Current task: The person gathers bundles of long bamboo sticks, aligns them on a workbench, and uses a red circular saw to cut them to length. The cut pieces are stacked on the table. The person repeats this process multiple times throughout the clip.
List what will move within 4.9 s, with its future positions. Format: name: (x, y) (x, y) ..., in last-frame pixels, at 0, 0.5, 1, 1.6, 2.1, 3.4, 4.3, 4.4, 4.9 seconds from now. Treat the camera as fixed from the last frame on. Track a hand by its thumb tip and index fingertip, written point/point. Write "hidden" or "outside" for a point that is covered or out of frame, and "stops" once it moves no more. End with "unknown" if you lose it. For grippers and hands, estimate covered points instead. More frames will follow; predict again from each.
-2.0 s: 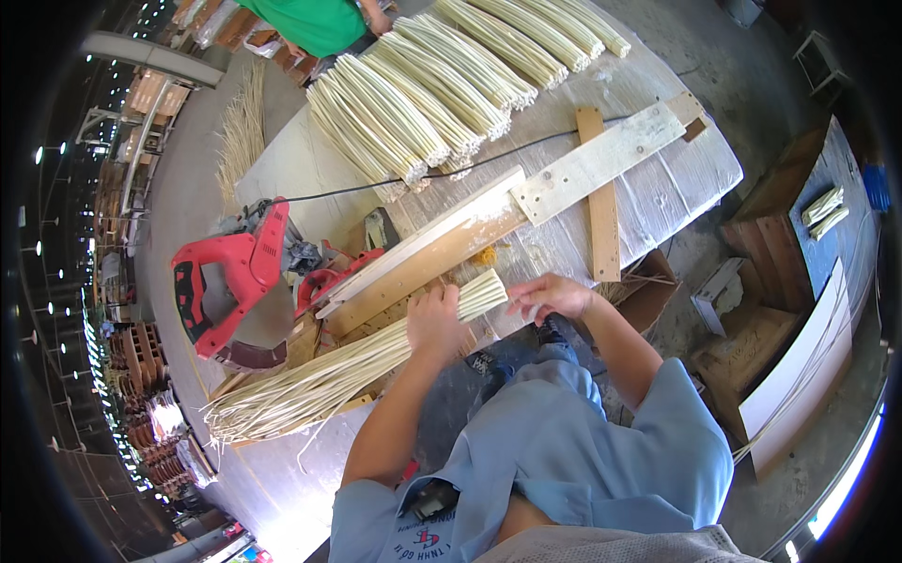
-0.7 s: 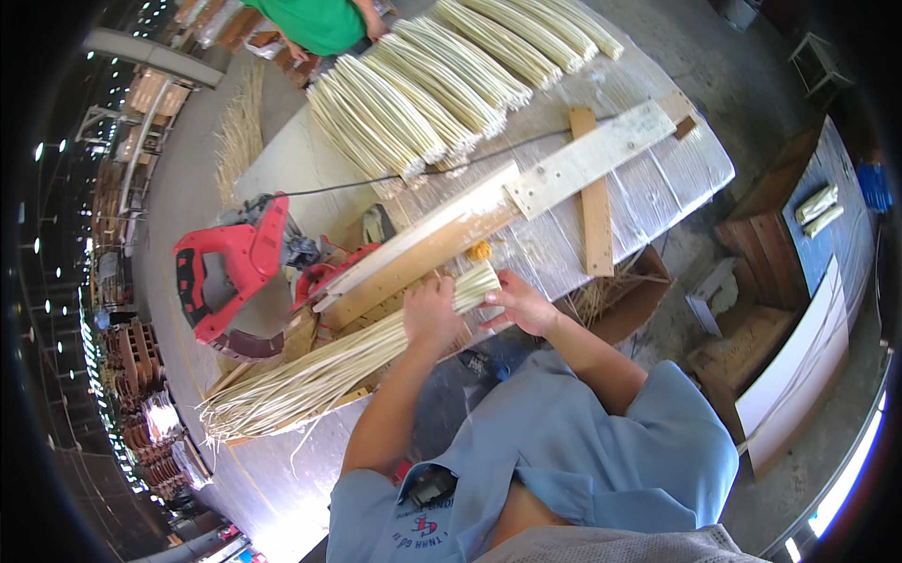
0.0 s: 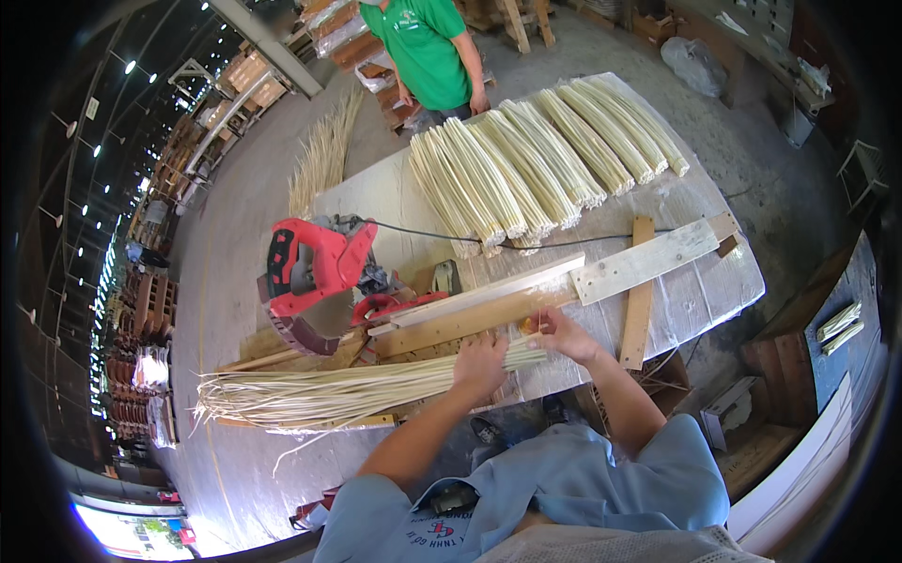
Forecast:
bundle of long bamboo sticks: (388, 384) (389, 381) (403, 383) (405, 383) (382, 388) (383, 370) (401, 383) stops
left hand: (503, 368)/(502, 346) (497, 364)/(499, 330) (501, 375)/(498, 350) (499, 375)/(496, 351) (506, 353)/(503, 343) (515, 343)/(512, 332) (504, 372)/(501, 345) (504, 374)/(502, 346) (498, 378)/(496, 355)
right hand: (528, 349)/(531, 322) (527, 371)/(523, 328) (529, 375)/(535, 359) (524, 410)/(528, 408) (521, 397)/(506, 396) (542, 336)/(574, 344) (522, 341)/(521, 346) (523, 339)/(518, 341) (542, 341)/(535, 341)

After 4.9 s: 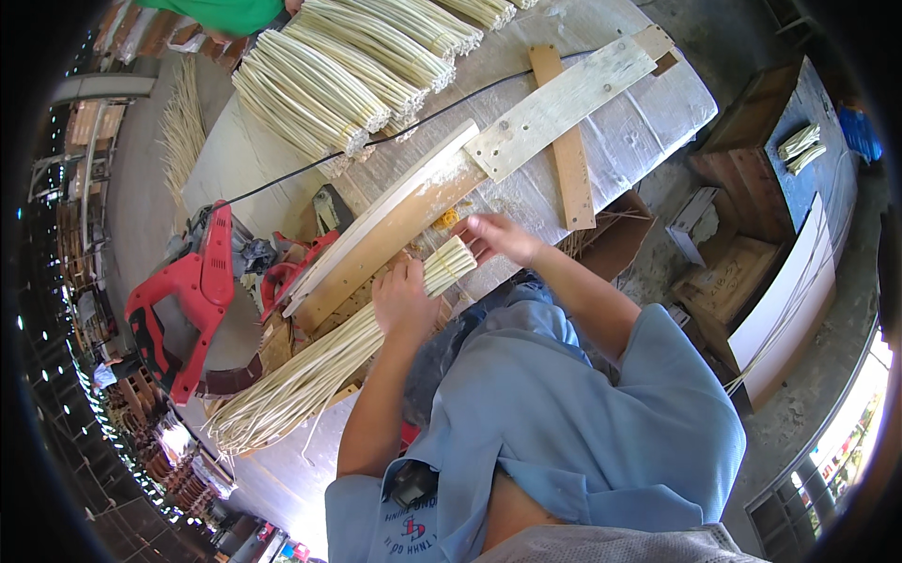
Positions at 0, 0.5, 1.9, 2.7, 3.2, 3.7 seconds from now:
right hand: (464, 234)/(457, 232) (457, 213)/(462, 207) (487, 255)/(476, 238) (477, 248)/(450, 235) (454, 287)/(440, 254) (441, 256)/(437, 236)

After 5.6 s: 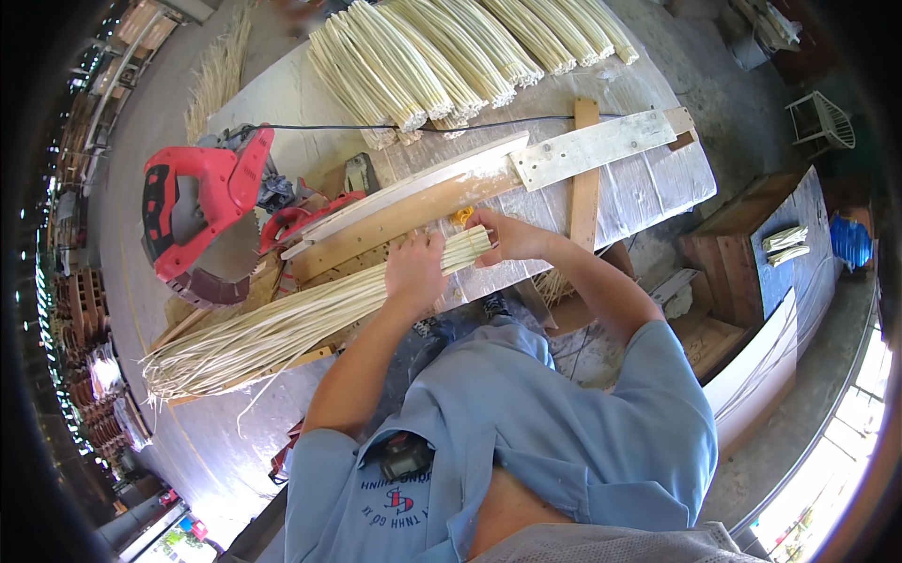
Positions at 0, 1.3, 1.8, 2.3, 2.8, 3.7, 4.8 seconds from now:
bundle of long bamboo sticks: (327, 307) (313, 311) (304, 307) (307, 309) (311, 305) (317, 304) (324, 303)
right hand: (472, 258)/(461, 230) (444, 286)/(447, 285) (435, 287)/(433, 287) (432, 291)/(442, 290) (429, 294)/(442, 305) (433, 299)/(436, 283) (503, 267)/(486, 260)

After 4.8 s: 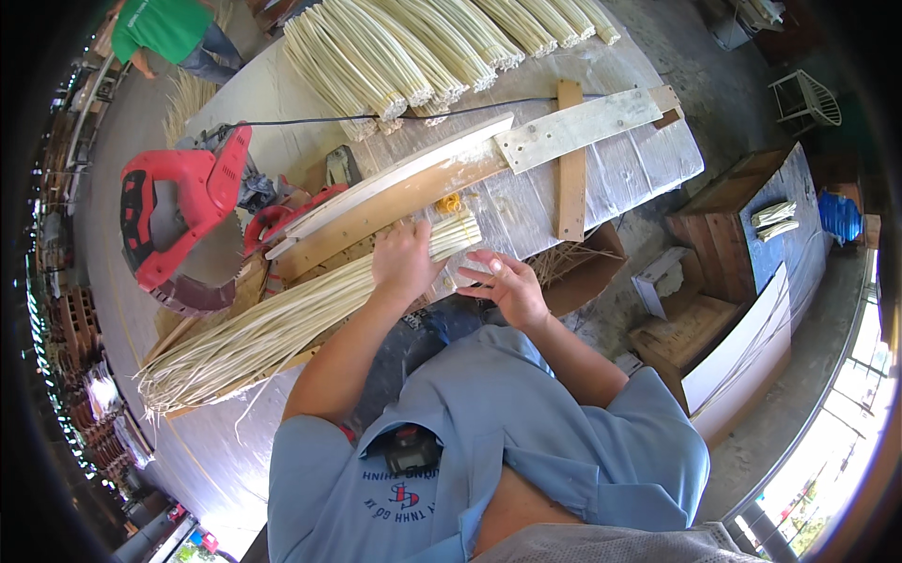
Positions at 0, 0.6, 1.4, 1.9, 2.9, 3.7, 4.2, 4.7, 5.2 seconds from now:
bundle of long bamboo sticks: (313, 305) (316, 300) (315, 305) (309, 294) (310, 285) (320, 297) (310, 310) (272, 367) (266, 356)
yellow rubber band: hidden hidden hidden (440, 280) hidden (471, 227) (458, 236) hidden hidden
left hand: (443, 256)/(423, 235) (439, 258)/(425, 231) (441, 264)/(425, 237) (435, 233)/(420, 224) (447, 249)/(432, 220) (449, 257)/(428, 231) (445, 254)/(427, 229) (317, 376)/(274, 330) (290, 351)/(254, 322)
right hand: (495, 257)/(476, 251) (446, 223)/(436, 224) (459, 304)/(453, 306) (428, 296)/(415, 287) (476, 197)/(479, 204) (451, 214)/(432, 235) (455, 241)/(432, 204) (510, 294)/(484, 247) (476, 303)/(458, 243)

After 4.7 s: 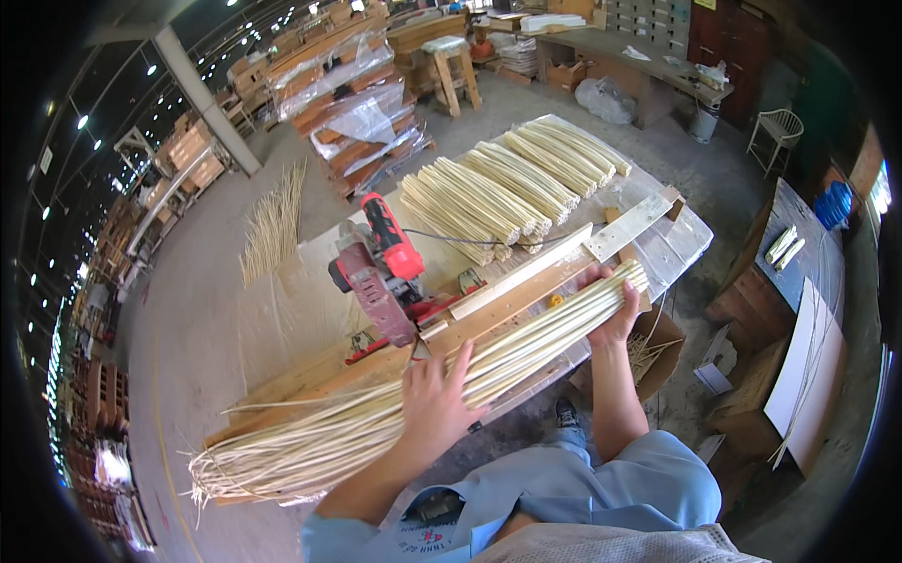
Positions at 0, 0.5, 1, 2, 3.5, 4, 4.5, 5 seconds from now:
bundle of long bamboo sticks: (451, 387) (444, 381) (460, 384) (485, 372) (434, 372) (435, 376) (435, 376) (393, 376)
yellow rubber band: hidden hidden hidden hidden (518, 314) (506, 333) (506, 337) (463, 330)
left hand: (484, 406)/(471, 342) (446, 402)/(420, 368) (442, 416)/(418, 381) (431, 410)/(415, 378) (413, 406)/(389, 370) (419, 411)/(391, 370) (418, 415)/(392, 374) (403, 414)/(359, 344)
right hand: (629, 280)/(608, 266) (618, 274)/(600, 253) (637, 280)/(608, 245) (624, 296)/(598, 262) (526, 331)/(498, 287) (537, 337)/(503, 289) (534, 346)/(510, 284) (416, 369)/(393, 332)

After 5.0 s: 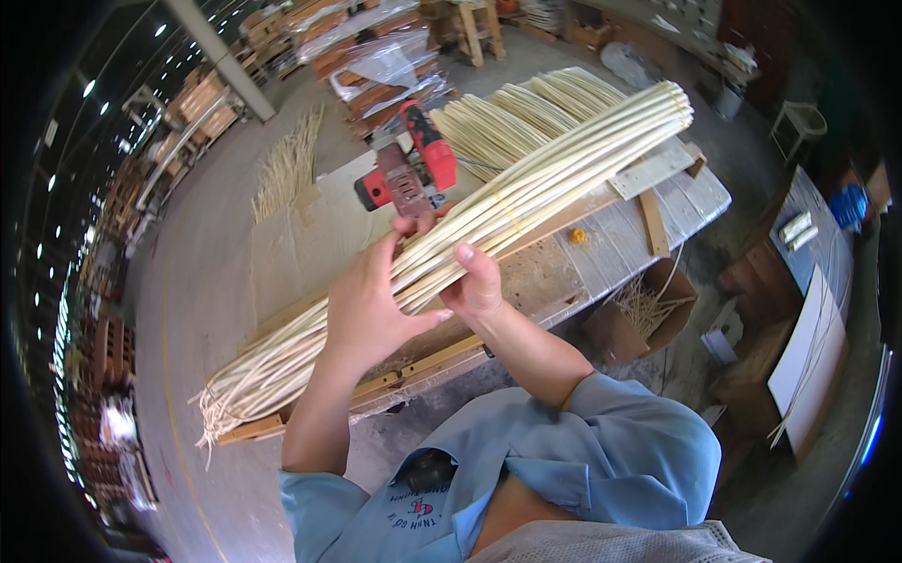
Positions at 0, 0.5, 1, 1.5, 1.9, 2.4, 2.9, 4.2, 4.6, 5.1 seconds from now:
bundle of long bamboo sticks: (430, 265) (361, 284) (372, 272) (399, 257) (373, 259) (401, 258) (444, 260) (469, 262) (456, 271) (434, 278)
yellow rubber band: (509, 213) (506, 196) (504, 178) (522, 175) (527, 151) (533, 155) (569, 194) (539, 224) (505, 244) (501, 241)
left hand: (433, 314)/(395, 233) (355, 313)/(309, 272) (353, 318)/(326, 272) (361, 320)/(347, 278) (355, 321)/(338, 265) (388, 310)/(372, 266) (394, 326)/(386, 280) (409, 319)/(397, 277) (412, 318)/(397, 277) (413, 313)/(393, 279)
right hand: (461, 248)/(435, 216) (468, 215)/(435, 183) (454, 213)/(423, 183) (465, 238)/(446, 154) (474, 233)/(448, 128) (480, 189)/(465, 152) (634, 207)/(588, 121) (518, 249)/(491, 196) (508, 254)/(480, 210) (502, 251)/(473, 220)

